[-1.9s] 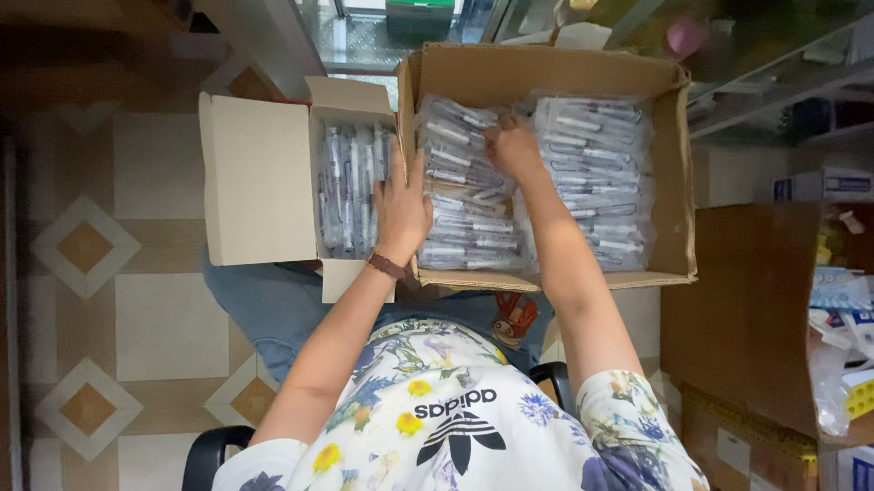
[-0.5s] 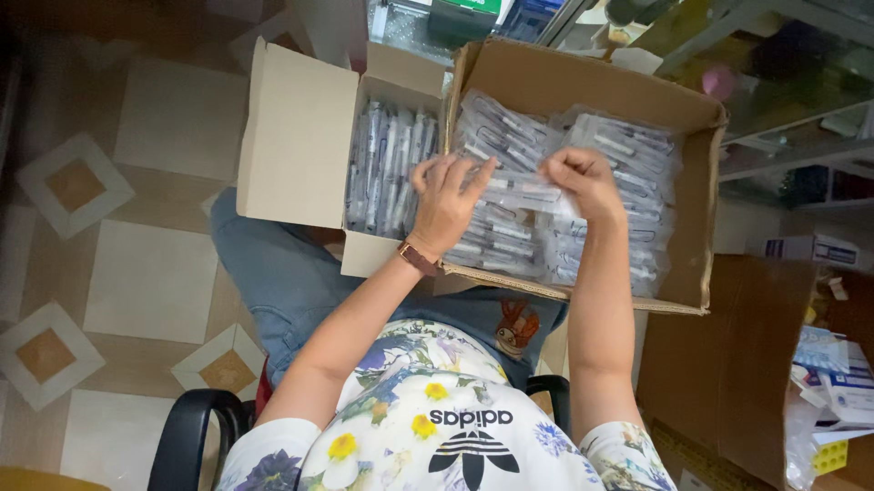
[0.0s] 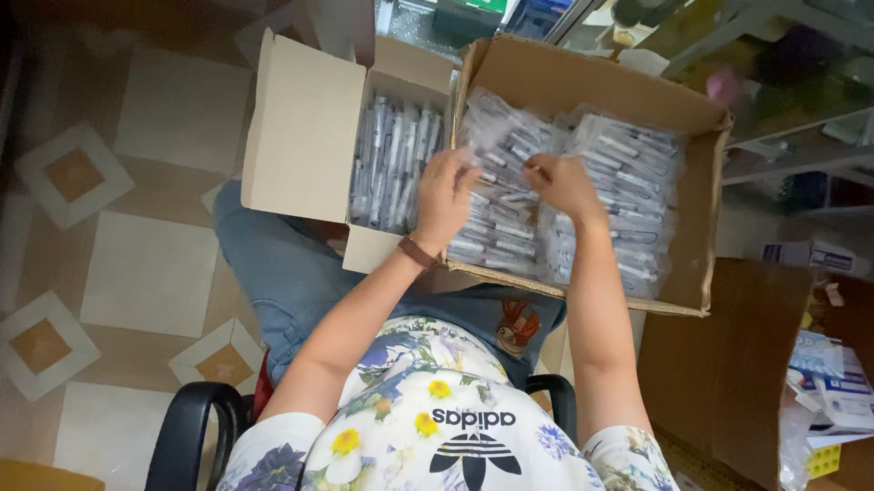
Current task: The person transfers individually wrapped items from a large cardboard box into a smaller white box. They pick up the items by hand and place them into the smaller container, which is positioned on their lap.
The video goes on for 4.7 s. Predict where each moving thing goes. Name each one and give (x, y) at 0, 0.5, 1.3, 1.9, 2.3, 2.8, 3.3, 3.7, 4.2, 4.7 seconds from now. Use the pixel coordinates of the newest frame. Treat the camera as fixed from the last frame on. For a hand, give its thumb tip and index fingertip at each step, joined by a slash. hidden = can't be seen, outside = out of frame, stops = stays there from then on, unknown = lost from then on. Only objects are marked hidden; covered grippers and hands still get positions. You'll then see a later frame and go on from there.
syringe in clear wrapper: (481, 139) (376, 87) (404, 109) (418, 133) (458, 153) (472, 159) (481, 163) (483, 163) (484, 160) (486, 156)
left hand: (477, 167)/(470, 149) (401, 139)/(409, 123) (414, 156)/(425, 155) (427, 166)/(434, 174) (461, 189)/(473, 188) (469, 198)/(471, 190) (483, 208)/(475, 194) (487, 218)/(477, 200) (478, 213)/(472, 207) (473, 206)/(469, 215)
right hand: (529, 175)/(531, 170) (513, 188)/(514, 181) (513, 193)/(515, 180) (507, 197)/(510, 180) (502, 200)/(503, 181) (484, 188)/(476, 181) (477, 188)/(468, 178) stops

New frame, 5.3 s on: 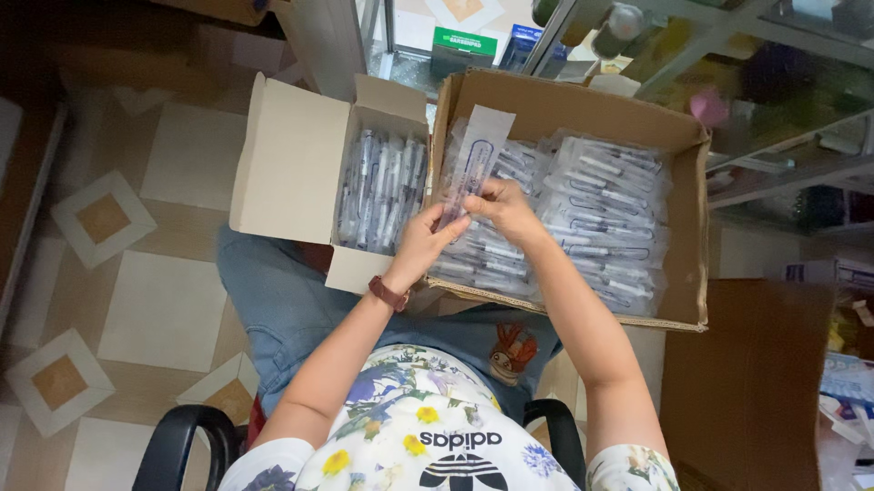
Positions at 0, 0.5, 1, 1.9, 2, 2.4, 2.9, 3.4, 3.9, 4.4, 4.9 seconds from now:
syringe in clear wrapper: (472, 172) (469, 171) (468, 170) (443, 177) (443, 175) (432, 178) (343, 125) (326, 145) (399, 167) (359, 143) (351, 131)
left hand: (465, 221)/(464, 217) (463, 223)/(464, 215) (463, 222)/(461, 212) (449, 220)/(448, 219) (451, 219)/(448, 219) (447, 209)/(449, 195) (360, 153)/(358, 153) (339, 156)/(317, 129) (404, 197)/(387, 158) (372, 151)/(359, 130) (359, 150)/(339, 127)
right hand: (466, 201)/(459, 195) (462, 202)/(459, 195) (465, 199)/(456, 191) (460, 200)/(462, 203) (459, 201)/(462, 203) (460, 203)/(460, 207) (470, 192)/(474, 187) (480, 192)/(481, 187) stops

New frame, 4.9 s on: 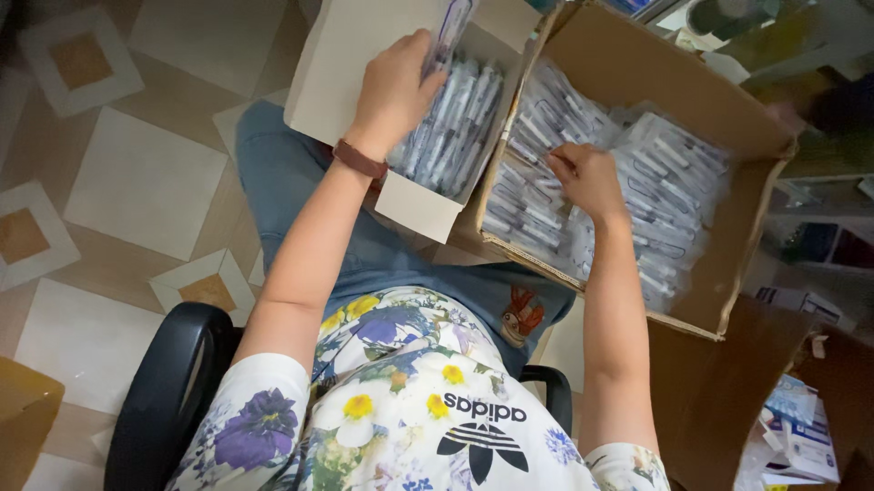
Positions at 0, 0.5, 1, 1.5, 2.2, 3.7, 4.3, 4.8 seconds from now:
syringe in clear wrapper: (441, 48) (439, 77) (430, 83) (433, 82) (435, 83) (436, 82) hidden hidden
left hand: (442, 73)/(429, 38) (427, 81)/(428, 76) (419, 106)/(422, 94) (421, 110)/(420, 96) (425, 104)/(423, 93) (424, 111)/(424, 112) (498, 149)/(502, 127) (526, 195)/(537, 175)
right hand: (549, 159)/(552, 154) (548, 159)/(549, 153) (546, 160)/(549, 155) (548, 161)/(551, 157) (548, 161)/(550, 158) (548, 167)/(549, 162) (583, 179)/(586, 173) (516, 243)/(521, 212)

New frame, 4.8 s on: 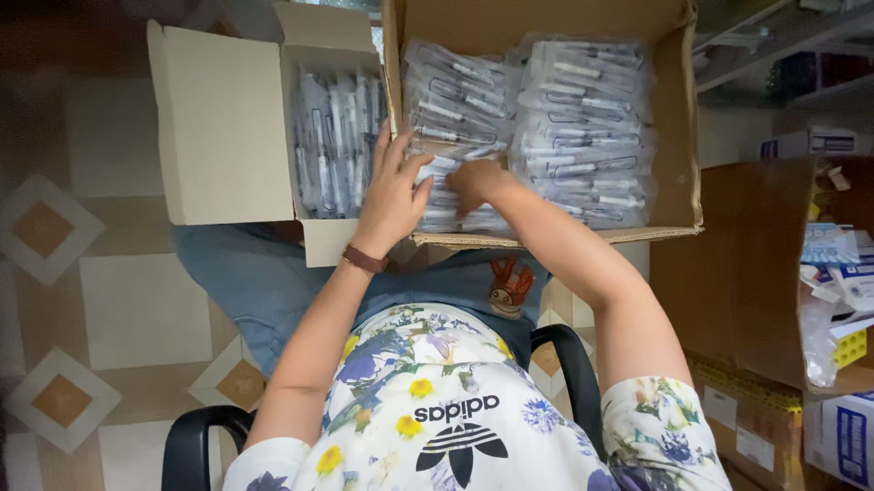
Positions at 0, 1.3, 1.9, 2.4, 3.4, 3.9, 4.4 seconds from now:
syringe in clear wrapper: hidden (438, 127) (283, 84) (296, 106) (301, 105) (300, 109) (301, 120)
left hand: (428, 182)/(428, 160) (442, 160)/(425, 133) (298, 114)/(279, 105) (299, 130)/(294, 114) (300, 136)/(294, 101) (309, 135)/(299, 98) (329, 159)/(313, 121)
right hand: (462, 221)/(455, 188) (459, 119)/(463, 126) (431, 137)/(430, 133) (432, 142)/(430, 135) (433, 150)/(431, 141) (434, 150)/(432, 142) (453, 148)/(449, 139)

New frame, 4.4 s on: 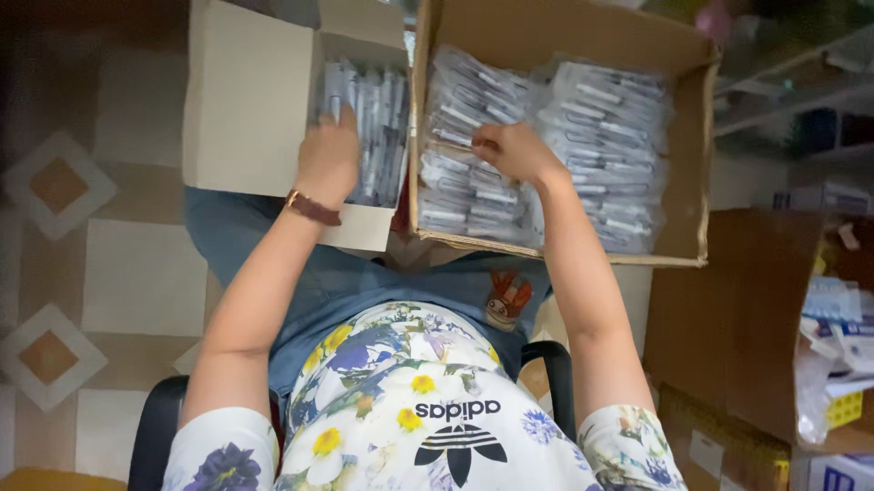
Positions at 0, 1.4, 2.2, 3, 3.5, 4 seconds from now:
syringe in clear wrapper: hidden (473, 170) (499, 120) (377, 95) (393, 119) (399, 121)
left hand: (357, 144)/(347, 107) (451, 176)/(457, 164) (484, 170)/(477, 141) (389, 141)/(362, 104) (383, 153)/(379, 130) (391, 163)/(391, 147)
right hand: (477, 150)/(474, 142) (476, 203)/(474, 192) (505, 123)/(503, 119) (495, 140)/(495, 132) stops

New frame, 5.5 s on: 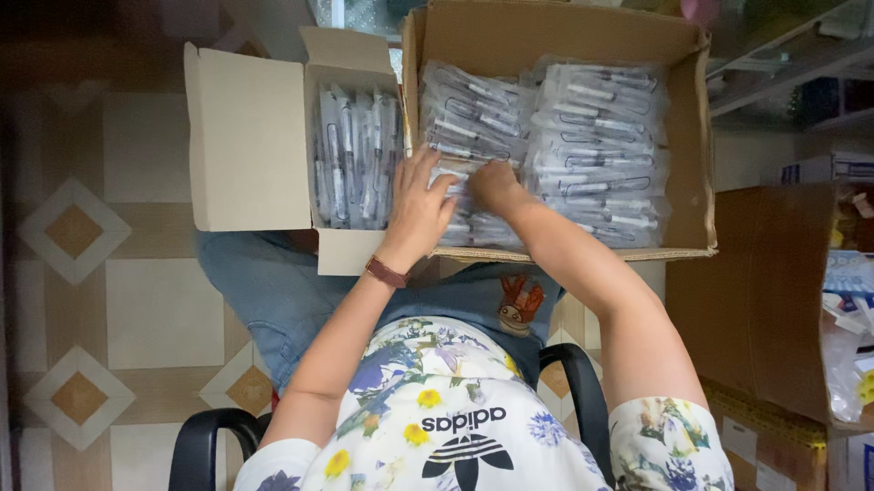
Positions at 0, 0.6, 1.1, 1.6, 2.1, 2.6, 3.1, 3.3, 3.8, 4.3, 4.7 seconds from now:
syringe in clear wrapper: (462, 183) (478, 137) (456, 163) (447, 177) (275, 120) (298, 116) (310, 124) (307, 132) (307, 133) hidden hidden
left hand: (454, 200)/(452, 179) (448, 194)/(453, 169) (453, 201)/(472, 182) (434, 191)/(439, 177) (283, 125)/(269, 98) (309, 145)/(287, 103) (315, 125)/(311, 116) (306, 124)/(305, 120) (309, 167)/(307, 155) (322, 161)/(316, 148) (414, 158)/(407, 123)
right hand: (480, 195)/(482, 188) (481, 160)/(495, 155) (464, 158)/(465, 167) (463, 163)/(455, 163) (477, 163)/(474, 150) (476, 167)/(476, 151) (473, 173)/(472, 152) (472, 173)/(473, 153) (473, 175)/(473, 155) (474, 175)/(473, 158) (497, 151)/(500, 131)

